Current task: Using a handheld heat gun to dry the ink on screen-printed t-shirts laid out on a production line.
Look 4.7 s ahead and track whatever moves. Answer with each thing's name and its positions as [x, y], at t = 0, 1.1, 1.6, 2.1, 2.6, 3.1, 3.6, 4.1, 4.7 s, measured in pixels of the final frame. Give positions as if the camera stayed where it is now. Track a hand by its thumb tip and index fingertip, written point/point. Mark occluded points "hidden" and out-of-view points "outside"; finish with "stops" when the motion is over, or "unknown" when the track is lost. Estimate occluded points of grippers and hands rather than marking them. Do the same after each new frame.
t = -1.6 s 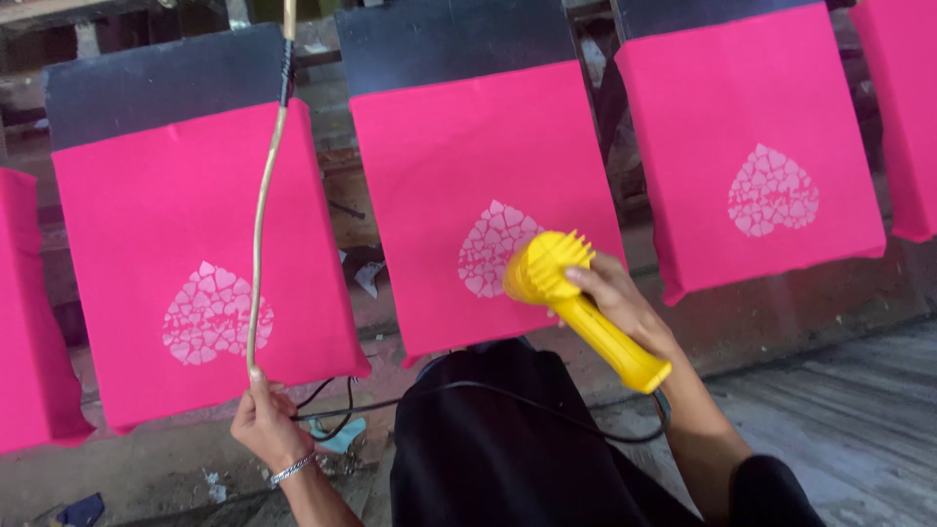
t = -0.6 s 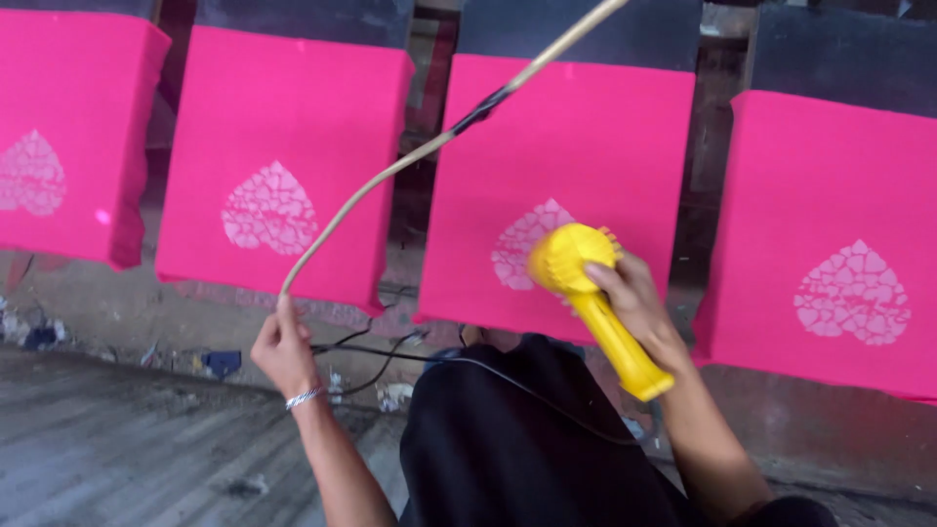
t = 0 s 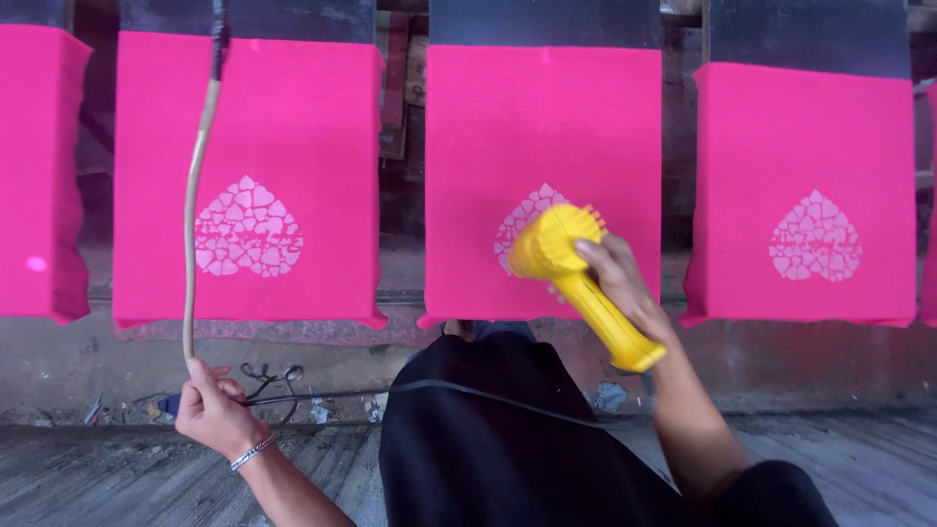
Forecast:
yellow heat gun: [571, 269] [594, 195] [609, 201] [629, 206] [625, 245] [652, 268] [571, 232] [266, 220] [195, 197]
beige extension cable with taped splice: [195, 176] [257, 133] [265, 121] [288, 115] [292, 109] [278, 124] [270, 128] [102, 119] [37, 123]
left hand: [191, 362]/[226, 373] [217, 341]/[250, 354] [223, 331]/[256, 346] [238, 319]/[269, 335] [249, 313]/[273, 332] [241, 329]/[269, 348] [195, 329]/[219, 365] outside/[1, 331] outside
right hand: [571, 243]/[557, 263] [609, 163]/[595, 186] [627, 167]/[609, 191] [649, 173]/[634, 184] [638, 220]/[624, 215] [665, 242]/[648, 251] [624, 204]/[585, 185] [259, 196]/[270, 193] [198, 166]/[212, 196]

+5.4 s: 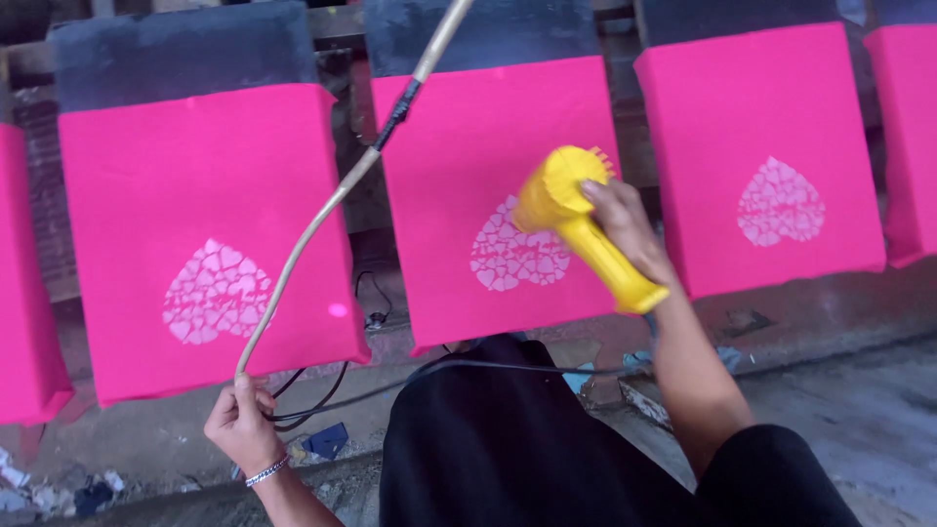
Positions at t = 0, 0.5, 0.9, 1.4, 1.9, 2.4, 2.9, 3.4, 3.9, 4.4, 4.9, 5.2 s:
yellow heat gun: [574, 214] [597, 217] [600, 252] [607, 270] [563, 287] [546, 273] [551, 274] [554, 214] [511, 223] [226, 287] [174, 289] [151, 270]
beige extension cable with taped splice: [351, 179] [341, 170] [328, 165] [335, 172] [338, 178] [341, 188] [345, 190] [354, 183] [362, 177] [140, 201] outside outside
left hand: [241, 375]/[268, 400] [245, 358]/[268, 384] [245, 352]/[268, 378] [252, 350]/[275, 374] [256, 353]/[279, 381] [255, 368]/[276, 394] [257, 366]/[279, 392] [260, 376]/[283, 401] [202, 384]/[225, 407] outside outside outside
right hand: [582, 186]/[575, 205] [607, 186]/[595, 198] [611, 224]/[596, 244] [613, 245]/[600, 246] [558, 265]/[546, 261] [538, 251]/[527, 243] [539, 252]/[527, 245] [555, 190]/[550, 198] [570, 193]/[510, 199] [213, 269]/[223, 260] [162, 263]/[176, 291] [130, 244]/[157, 251]

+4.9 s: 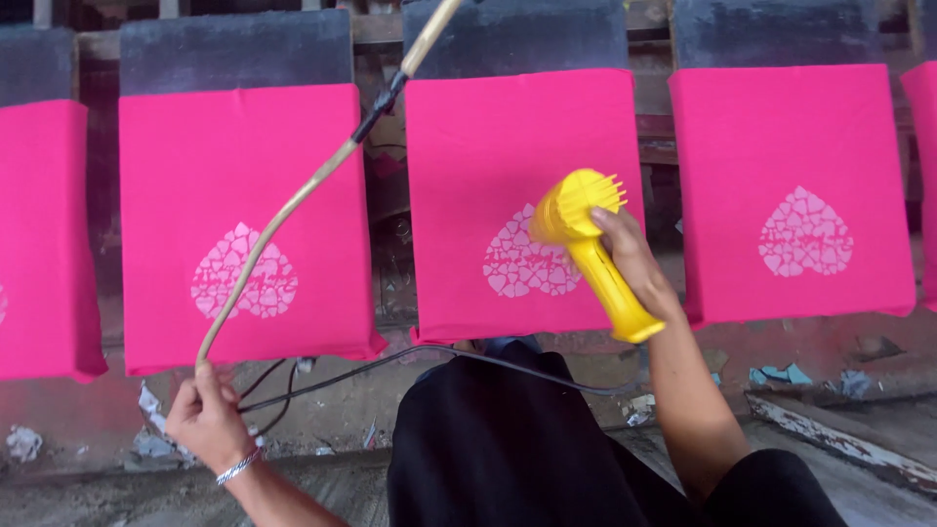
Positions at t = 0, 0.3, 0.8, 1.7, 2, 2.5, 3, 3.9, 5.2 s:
yellow heat gun: [584, 236] [585, 216] [604, 244] [637, 289] [575, 308] [554, 254] [547, 256] [456, 276] [172, 247]
beige extension cable with taped splice: [325, 170] [351, 172] [356, 160] [355, 170] [361, 184] [380, 193] [377, 192] [427, 169] [188, 201]
left hand: [202, 366]/[230, 398] [215, 360]/[242, 389] [236, 343]/[260, 375] [240, 337]/[258, 371] [247, 344]/[264, 378] [247, 359]/[266, 389] [252, 351]/[269, 385] [217, 351]/[231, 383] outside/[1, 379]
right hand: [592, 210]/[572, 239] [590, 189]/[582, 200] [614, 210]/[590, 228] [647, 261]/[622, 280] [572, 287]/[556, 295] [547, 228]/[536, 236] [537, 235]/[532, 239] [467, 245]/[438, 267] [158, 218]/[182, 225]

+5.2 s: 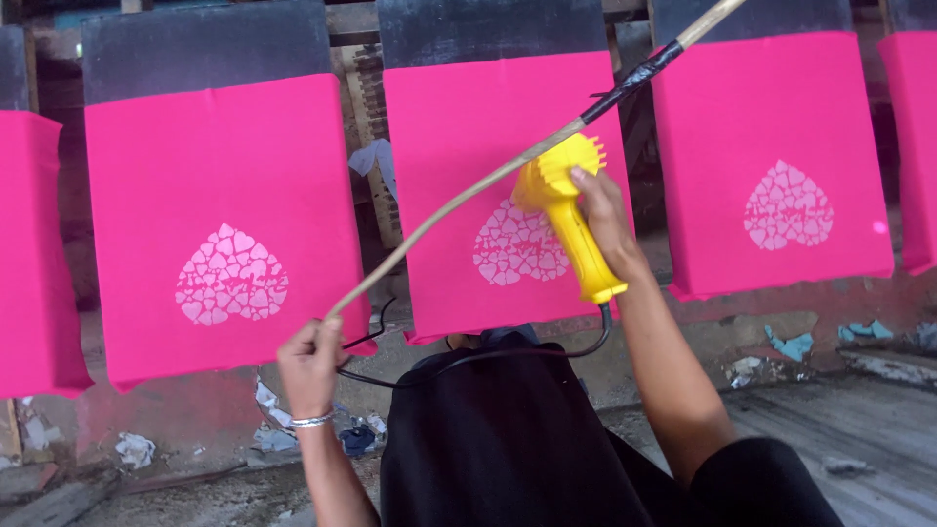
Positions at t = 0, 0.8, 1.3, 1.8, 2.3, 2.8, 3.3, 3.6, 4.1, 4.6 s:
yellow heat gun: [565, 201] [604, 242] [595, 272] [558, 271] [570, 248] [618, 210] [529, 221] [350, 284] [215, 324] [157, 306]
beige extension cable with taped splice: [512, 164] [534, 173] [473, 162] [506, 167] [517, 163] [514, 151] [516, 237] [391, 275] [243, 303] [229, 261]
left hand: [335, 321]/[342, 349] [338, 323]/[338, 358] [326, 314]/[327, 342] [328, 319]/[337, 335] [337, 328]/[334, 366] [333, 331]/[325, 372] [325, 355]/[306, 385] [187, 384]/[155, 412] outside outside
right hand: [573, 170]/[563, 181] [617, 211]/[589, 228] [602, 249]/[587, 255] [560, 248]/[545, 252] [604, 221]/[560, 229] [663, 182]/[613, 165] [564, 189]/[540, 177] [341, 258]/[345, 242] [198, 307]/[222, 297] [151, 287]/[163, 301]

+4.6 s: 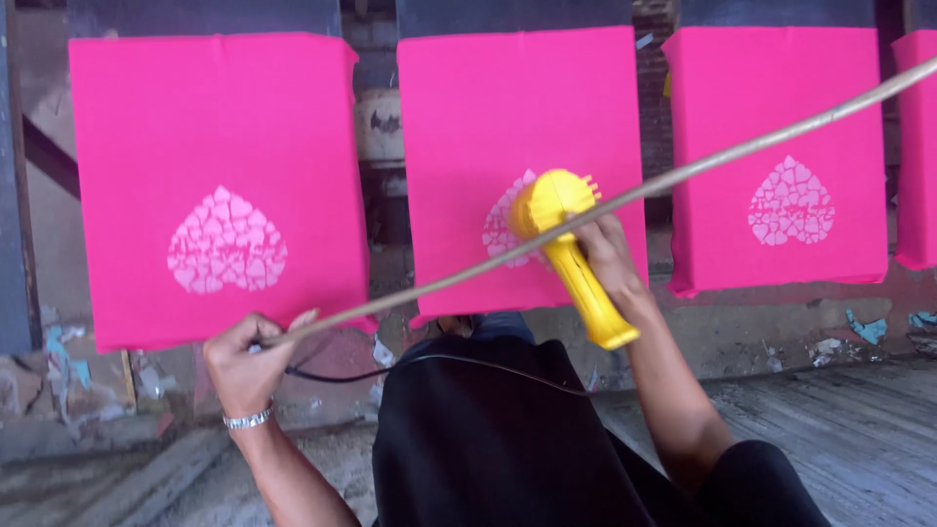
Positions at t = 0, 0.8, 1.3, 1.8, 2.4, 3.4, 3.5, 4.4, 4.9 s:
yellow heat gun: [564, 240] [589, 194] [590, 194] [610, 230] [635, 257] [500, 254] [452, 256] [212, 301] [166, 274]
beige extension cable with taped splice: [615, 202] [609, 174] [609, 169] [595, 130] [607, 171] [641, 226] [567, 245] [231, 280] [211, 262]
left hand: [309, 317]/[277, 349] [308, 310]/[276, 339] [313, 305]/[280, 335] [305, 292]/[277, 319] [320, 306]/[290, 346] [190, 330]/[158, 359] [150, 345]/[118, 374] outside outside
right hand: [566, 221]/[564, 235] [596, 165]/[579, 190] [602, 164]/[587, 170] [628, 198]/[599, 201] [655, 223]/[621, 239] [522, 233]/[491, 222] [474, 236]/[453, 222] [195, 274]/[213, 286] [158, 244]/[178, 259]

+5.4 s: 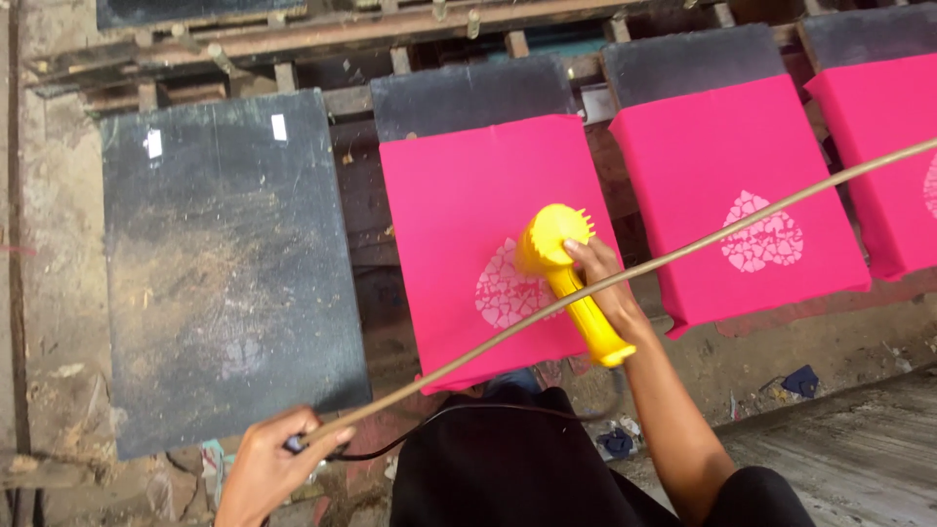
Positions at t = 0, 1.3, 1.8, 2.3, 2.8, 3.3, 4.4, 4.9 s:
yellow heat gun: [564, 271] [611, 272] [519, 288] outside outside outside [121, 217] outside
beige extension cable with taped splice: [630, 272] hidden hidden outside outside outside hidden hidden
right hand: [568, 248]/[568, 260] [611, 238]/[603, 254] [552, 256]/[524, 273] outside outside outside [64, 217]/[168, 224] outside/[37, 7]

